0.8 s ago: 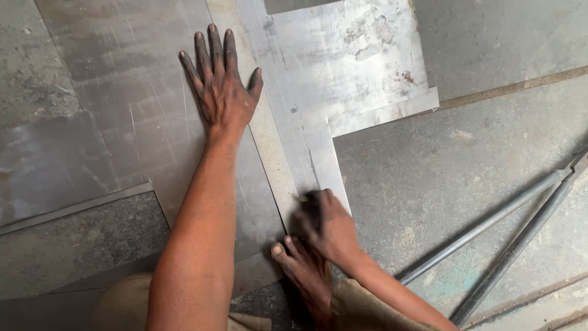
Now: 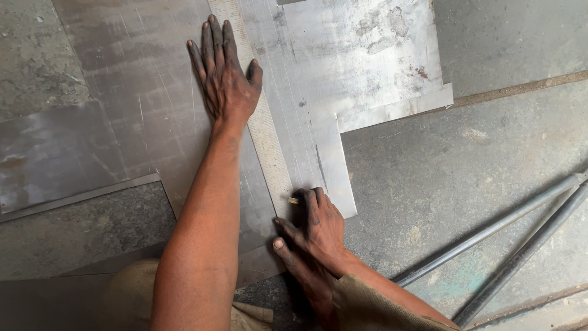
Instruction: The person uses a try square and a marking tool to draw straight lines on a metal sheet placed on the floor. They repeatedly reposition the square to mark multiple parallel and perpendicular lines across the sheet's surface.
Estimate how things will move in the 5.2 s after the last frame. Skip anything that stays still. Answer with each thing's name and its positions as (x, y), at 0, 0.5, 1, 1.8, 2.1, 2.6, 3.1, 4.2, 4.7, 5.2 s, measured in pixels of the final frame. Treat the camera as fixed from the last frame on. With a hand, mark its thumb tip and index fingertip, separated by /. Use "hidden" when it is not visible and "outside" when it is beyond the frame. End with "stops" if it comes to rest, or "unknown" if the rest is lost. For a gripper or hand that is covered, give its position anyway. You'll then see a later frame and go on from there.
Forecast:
L-shaped steel try square: (261, 120) (260, 121) (260, 119) (263, 122) (257, 122) (253, 119) (231, 107) (214, 96) (210, 130) (193, 218)
small yellowish marking tool: (295, 200) (293, 200) (292, 200) (293, 199) (291, 200) (288, 195) (276, 210) (273, 215) stops
left hand: (255, 62)/(223, 23) (259, 63)/(225, 25) (258, 66)/(223, 24) (259, 68)/(222, 30) (256, 69)/(222, 26) (227, 120)/(220, 120) (244, 212)/(234, 212) (249, 203)/(219, 191) (224, 253)/(191, 224) (108, 321)/(80, 309)
right hand: (278, 223)/(300, 194) (276, 221)/(298, 193) (277, 222)/(298, 193) (279, 221)/(299, 193) (275, 223)/(296, 195) (278, 225)/(302, 198) (276, 220)/(281, 214) (269, 224)/(271, 226) stops

